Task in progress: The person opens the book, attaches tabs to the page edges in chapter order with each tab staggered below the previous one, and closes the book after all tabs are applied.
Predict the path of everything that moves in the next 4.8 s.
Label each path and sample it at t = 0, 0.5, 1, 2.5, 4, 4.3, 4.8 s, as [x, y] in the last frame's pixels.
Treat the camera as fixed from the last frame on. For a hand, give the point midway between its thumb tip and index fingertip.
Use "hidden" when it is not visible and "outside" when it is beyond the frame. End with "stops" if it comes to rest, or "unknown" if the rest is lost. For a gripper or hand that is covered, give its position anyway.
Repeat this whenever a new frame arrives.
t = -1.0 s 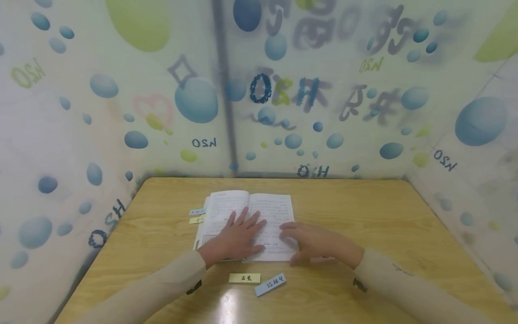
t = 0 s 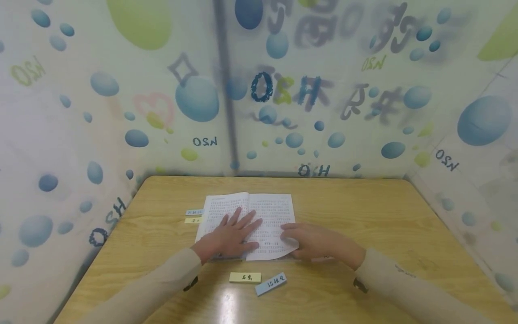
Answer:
left hand: [256, 232] [270, 244] [269, 243] [228, 220] [237, 218] [248, 226] [250, 229]
right hand: [283, 247] [282, 241] [286, 236] [280, 245] [282, 248] stops

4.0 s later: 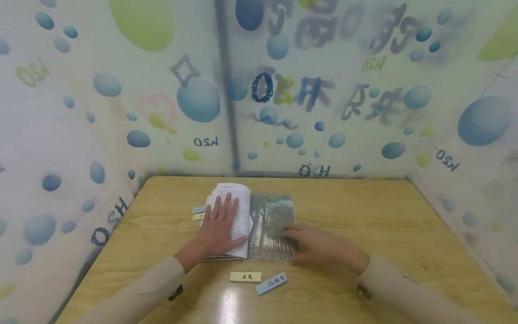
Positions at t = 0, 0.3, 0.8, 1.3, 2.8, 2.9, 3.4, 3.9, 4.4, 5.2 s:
left hand: [238, 218] [248, 226] [250, 229] unknown
right hand: [282, 248] [283, 248] [285, 248] [285, 246] [294, 229] [298, 230] [302, 239] [292, 239] [282, 242] [278, 252]

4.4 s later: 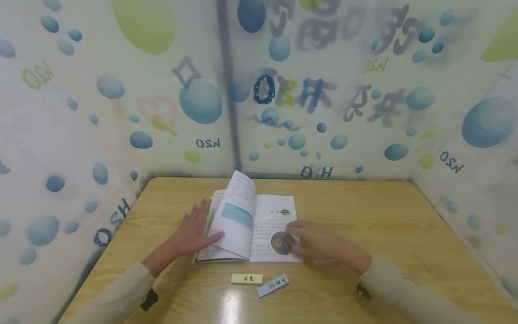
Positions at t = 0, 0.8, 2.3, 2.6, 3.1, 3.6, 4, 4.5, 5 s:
left hand: [212, 215] [240, 221] [253, 230] stops
right hand: [284, 244] [279, 253] [283, 249] [286, 246] [306, 237] [320, 251] [321, 257] [320, 258] [322, 262]

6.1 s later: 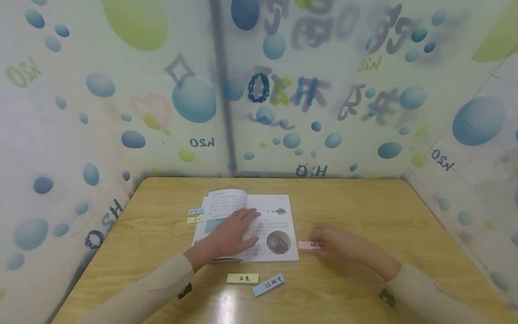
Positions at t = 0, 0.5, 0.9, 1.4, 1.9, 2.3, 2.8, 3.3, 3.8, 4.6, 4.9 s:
pink sticky tab pad: [312, 245] [290, 235] [279, 232] [275, 235] stops
left hand: [256, 226] [271, 231] [272, 241] [267, 242] stops
right hand: [308, 250] [285, 239] [276, 236] [272, 241] [272, 242] [272, 242] [272, 241] [272, 240] [274, 241] [275, 237] [272, 236]

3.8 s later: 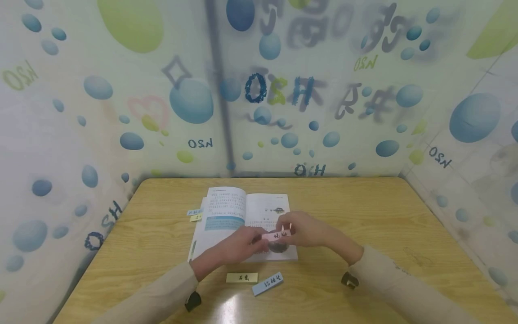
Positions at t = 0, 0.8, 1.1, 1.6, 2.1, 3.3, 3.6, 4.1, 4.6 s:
pink sticky tab pad: [276, 236] [274, 235] [274, 236] [273, 237] [274, 237] [277, 238] [277, 238] [280, 245] [299, 262]
single pink sticky tab: hidden hidden hidden hidden hidden [280, 230] [278, 227] [299, 210] [303, 213]
left hand: [267, 243] [267, 242] [268, 243] [267, 244] [265, 246] [270, 241] [271, 242] [274, 251] [289, 268]
right hand: [273, 240] [273, 236] [271, 235] [269, 235] [270, 234] [276, 228] [277, 226] [297, 214] [302, 217]

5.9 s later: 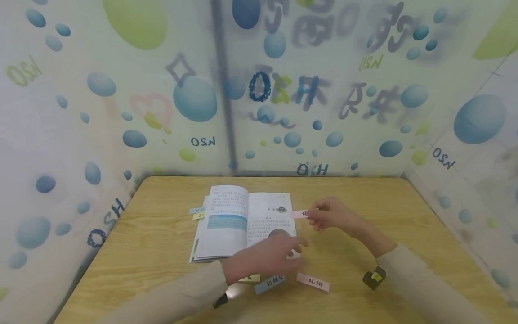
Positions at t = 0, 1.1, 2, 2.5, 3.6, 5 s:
left hand: [302, 253] [250, 240] [251, 239] [251, 239] [262, 230] unknown

